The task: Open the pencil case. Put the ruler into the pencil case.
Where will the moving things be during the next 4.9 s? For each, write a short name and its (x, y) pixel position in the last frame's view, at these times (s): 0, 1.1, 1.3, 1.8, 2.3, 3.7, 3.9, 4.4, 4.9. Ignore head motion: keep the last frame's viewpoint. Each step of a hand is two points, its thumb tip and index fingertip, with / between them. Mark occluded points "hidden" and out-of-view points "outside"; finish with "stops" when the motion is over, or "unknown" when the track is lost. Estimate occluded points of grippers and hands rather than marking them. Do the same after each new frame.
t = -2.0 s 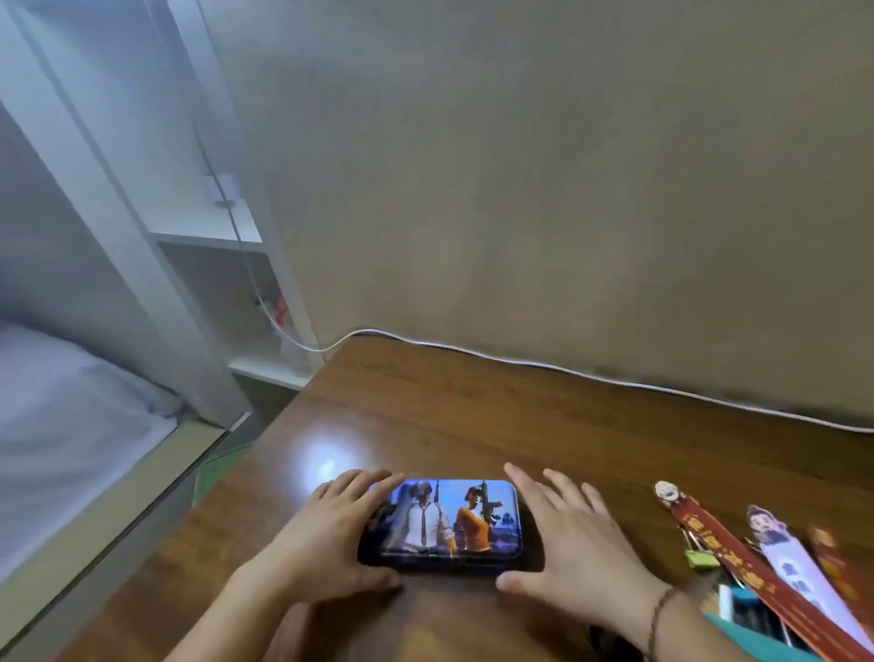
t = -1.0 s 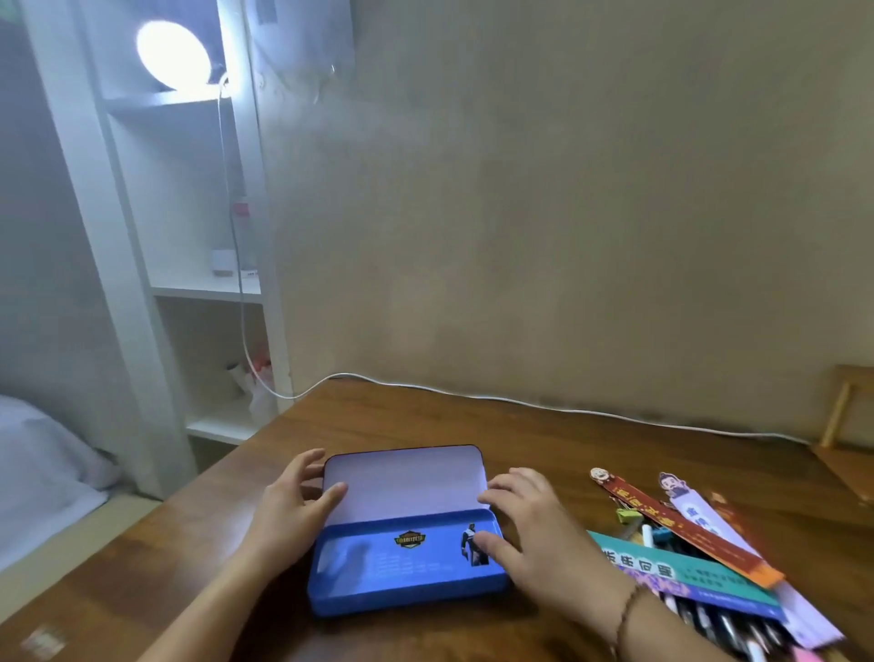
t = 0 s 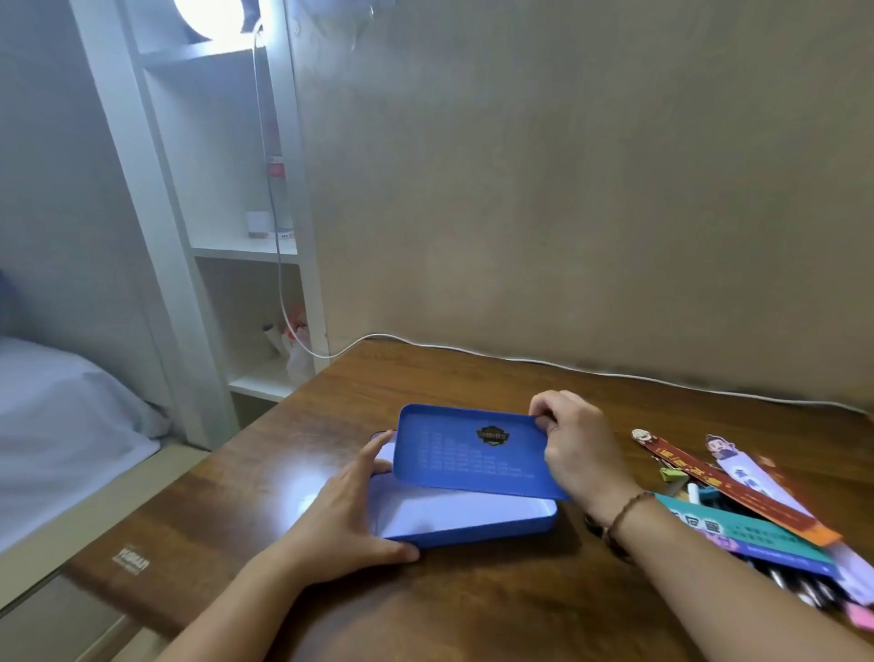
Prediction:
blue hinged pencil case: (457, 505) (432, 484) stops
blue pencil case tray: (478, 450) (562, 565) stops
green bookmark ruler: (744, 532) (691, 512) (707, 505) (690, 474) (642, 475) hidden hidden hidden hidden
lilac bookmark ruler: (781, 502) (781, 502) (781, 502) (781, 502) (780, 504) (635, 493) (622, 483) (587, 459) (637, 479)
dark blue bookmark ruler: (765, 554) (765, 554) (765, 554) (765, 554) (765, 554) (765, 554) (765, 554) (715, 524) (752, 479)
left hand: (418, 555)/(392, 426) (646, 426)/(646, 416) (661, 435)/(658, 422) (679, 473)/(712, 477) (626, 460)/(656, 462) (630, 464)/(670, 476) (621, 456)/(658, 462) (580, 433)/(626, 444) (633, 447)/(685, 478)
right hand: (545, 418)/(527, 423) (706, 506)/(705, 483) (714, 498)/(720, 496) (696, 490)/(684, 495) (776, 509)/(796, 531) (675, 573)/(669, 498) (661, 589)/(662, 557) (706, 520)/(700, 507) (752, 478)/(749, 461)

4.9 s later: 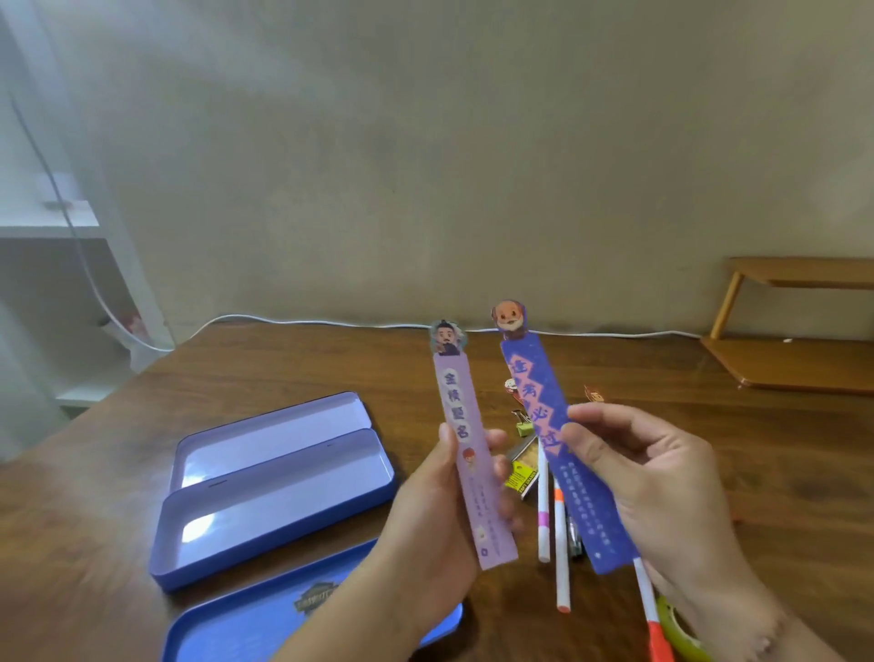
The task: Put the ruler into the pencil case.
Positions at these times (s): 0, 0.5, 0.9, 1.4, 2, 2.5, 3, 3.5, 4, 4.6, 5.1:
dark blue bookmark ruler: (561, 437) (501, 474) (476, 453) (473, 435) (473, 438) (466, 396) hidden hidden hidden hidden hidden
red and orange bookmark ruler pair: (563, 423) (563, 423) (563, 423) (572, 429) (584, 409) (457, 424) (485, 423) (603, 483) (593, 508) (513, 439) (516, 441)
red pointed bookmark ruler: (595, 397) (595, 397) (595, 397) (595, 397) (595, 397) (595, 397) (595, 397) (595, 397) (626, 425) (651, 448) (649, 363)
left hand: (456, 415)/(515, 439) (483, 438)/(537, 459) (455, 427)/(519, 445) (462, 428)/(519, 442) (466, 429)/(521, 448) (454, 433)/(516, 445) (473, 431)/(530, 456) (556, 494)/(599, 560) (544, 494)/(588, 571) (481, 436)/(536, 474) (492, 445)/(553, 475)
right hand: (566, 434)/(567, 414) (494, 490)/(501, 450) (483, 569)/(508, 539) (614, 423)/(633, 417) (621, 436)/(618, 412) (495, 508)/(499, 479) (493, 575)/(500, 526) (681, 374)/(684, 321) (653, 398)/(638, 379) (663, 468)/(682, 472) (651, 409)/(650, 403)

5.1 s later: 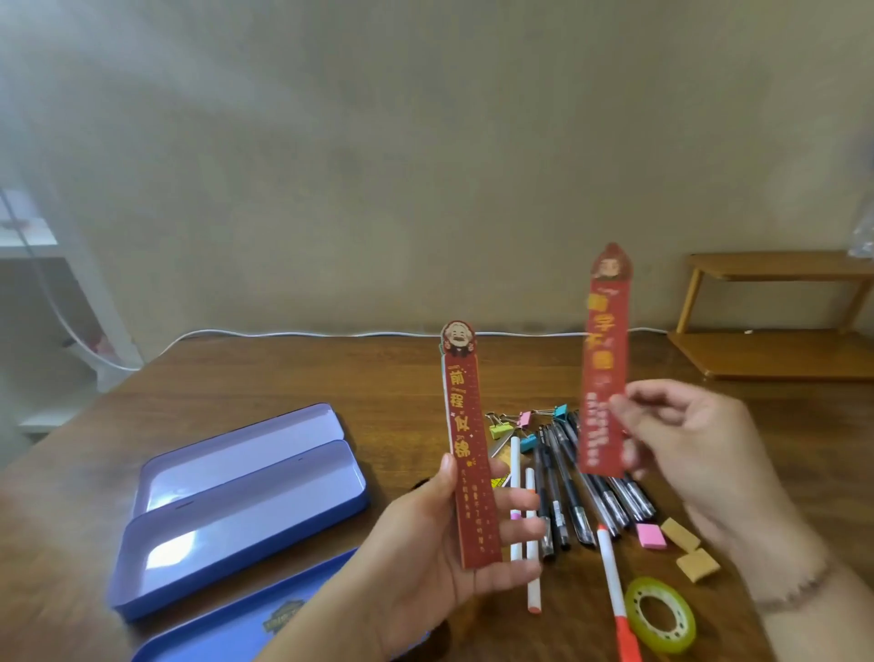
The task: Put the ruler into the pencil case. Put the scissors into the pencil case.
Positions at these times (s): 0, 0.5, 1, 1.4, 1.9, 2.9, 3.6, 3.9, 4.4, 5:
red pointed bookmark ruler: (605, 362) (497, 454) (540, 501) (525, 463) (440, 322) (219, 515) (256, 498) stops
black-handled scissors: (450, 486) (450, 486) (450, 486) (450, 486) (450, 486) (450, 486) (450, 486) (446, 495) (382, 482) (228, 500)
left hand: (457, 450)/(518, 476) (492, 461)/(553, 495) (519, 493)/(575, 562) (502, 471)/(543, 522) (412, 401)/(443, 381) (175, 549)/(196, 507) (190, 521)/(196, 502) (295, 509)/(303, 476) (356, 481)/(361, 456) (190, 593)/(176, 480)
right hand: (608, 406)/(609, 400) (498, 483)/(520, 458) (580, 404)/(582, 374) (563, 405)/(592, 393) (406, 392)/(423, 354) (250, 495)/(243, 503) (385, 442)/(367, 434) (435, 496)/(418, 475) (402, 464)/(371, 469) (244, 489)/(229, 479)

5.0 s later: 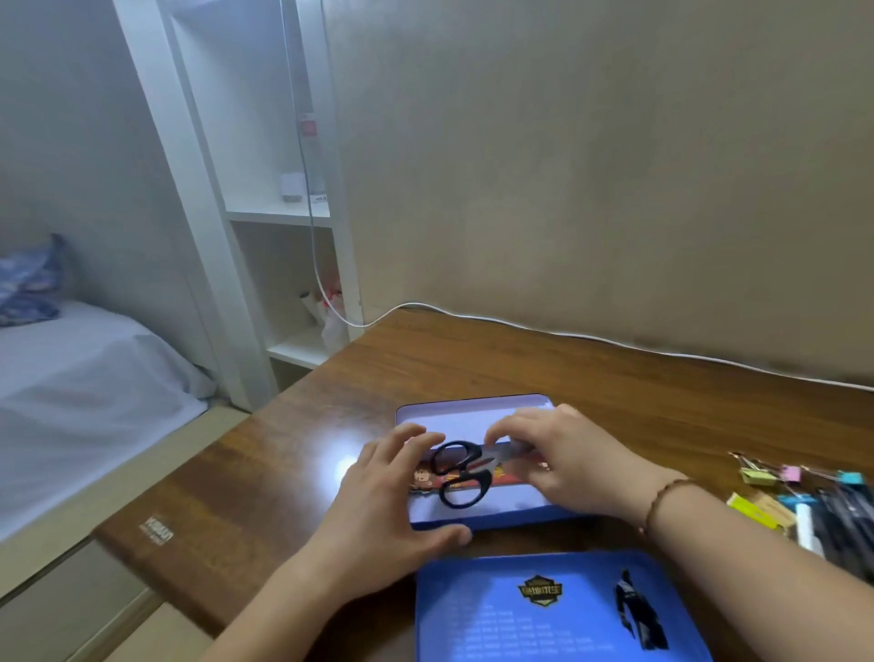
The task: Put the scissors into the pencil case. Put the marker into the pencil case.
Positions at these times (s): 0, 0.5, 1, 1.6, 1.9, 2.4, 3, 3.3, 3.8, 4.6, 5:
black-handled scissors: (481, 464) (454, 490) (473, 491) stops
white marker with red cap: outside outside outside outside outside outside (801, 566) (529, 447) (467, 455) (478, 459) (478, 459)
white marker with orange band: (840, 627) (840, 627) (840, 627) (840, 627) (840, 627) (840, 627) (840, 627) (840, 627) (840, 627) (840, 627) (830, 652)
left hand: (473, 537)/(453, 434) (461, 533)/(453, 477) (468, 535)/(460, 441) (756, 549)/(793, 499) (826, 547)/(814, 518) (838, 592)/(789, 571) (669, 495)/(675, 508) (435, 420)/(459, 414) (443, 454)/(445, 449) (765, 592)/(716, 564) outside
right hand: (501, 459)/(486, 446) (478, 477)/(457, 471) (633, 455)/(618, 440) (848, 571)/(827, 551) outside outside (822, 562)/(820, 565) (557, 432)/(547, 428) (487, 441)/(484, 441) (850, 620)/(833, 619) (817, 653)/(781, 614)

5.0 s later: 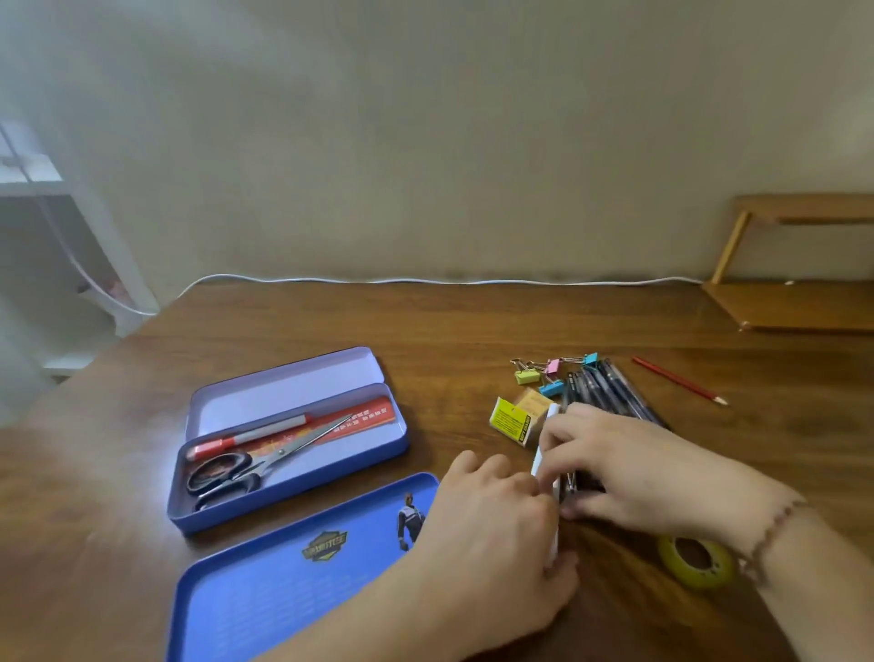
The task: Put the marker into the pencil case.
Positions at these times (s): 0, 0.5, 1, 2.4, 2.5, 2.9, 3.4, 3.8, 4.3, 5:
white marker with orange band: (554, 505) (425, 423) (292, 418) stops
white marker with pink band: (541, 457) (541, 457) (541, 457) (543, 463) (549, 449) (521, 451) (349, 405) (296, 428) (298, 431) (318, 418)
left hand: (579, 573)/(531, 546) (341, 417)/(340, 417) (277, 466)/(266, 455) (569, 491)/(519, 481) (569, 494)/(526, 483) (501, 448)/(486, 468) (240, 386)/(246, 382) (265, 438)/(262, 434) (279, 440)/(272, 435) (443, 427)/(439, 413)
right hand: (546, 509)/(523, 488) (455, 421)/(439, 411) (332, 390)/(321, 394) (576, 400)/(551, 402) (577, 408)/(556, 407) (544, 443)/(511, 436) (391, 396)/(388, 390) (322, 407)/(328, 396) (405, 348)/(404, 352) (554, 390)/(542, 373)

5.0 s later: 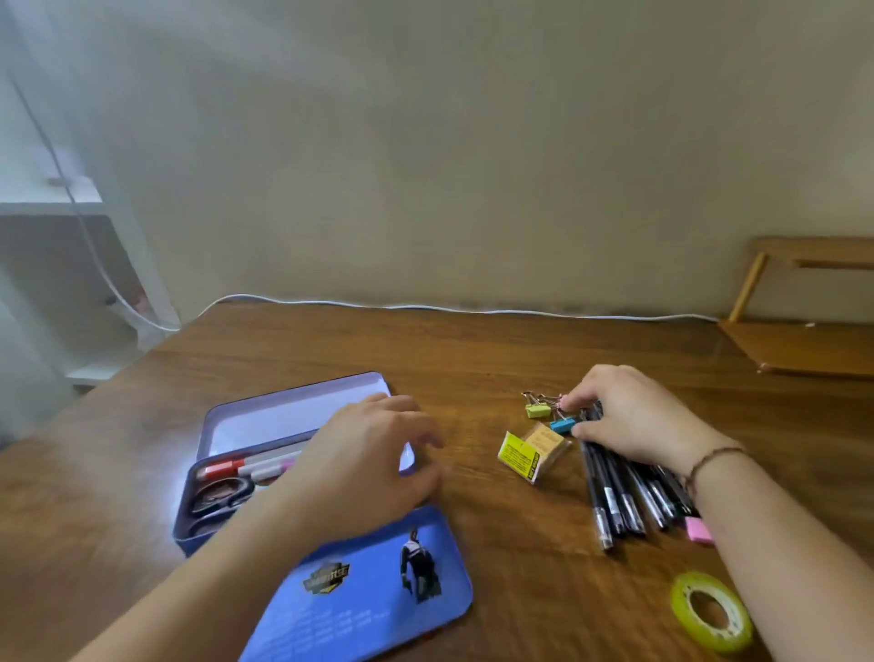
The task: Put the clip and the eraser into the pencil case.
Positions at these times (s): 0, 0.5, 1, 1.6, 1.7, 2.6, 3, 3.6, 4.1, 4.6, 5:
teal binder clip: (563, 424) (550, 385) (454, 408) (375, 427) stops
yellow binder clip: (538, 410) (538, 410) (538, 410) (538, 410) (538, 410) (537, 412) (537, 414) (381, 461) (387, 470) hidden hidden
left hand: (452, 461)/(449, 445) (547, 404)/(543, 368) (426, 439)/(430, 422) (327, 444)/(324, 447) (327, 443)/(325, 445) (355, 460)/(359, 432) (347, 462)/(351, 454) (345, 467)/(355, 457) (338, 461)/(365, 463) (365, 500)/(379, 480) (363, 492)/(374, 487)
right hand: (566, 426)/(554, 408) (553, 376)/(553, 386) (457, 408)/(445, 404) (370, 413)/(368, 410) (373, 414)/(369, 410) (477, 390)/(467, 383) (529, 412)/(515, 401) (391, 460)/(357, 456) (403, 460)/(361, 460) (399, 459)/(353, 452) (400, 456)/(364, 457)

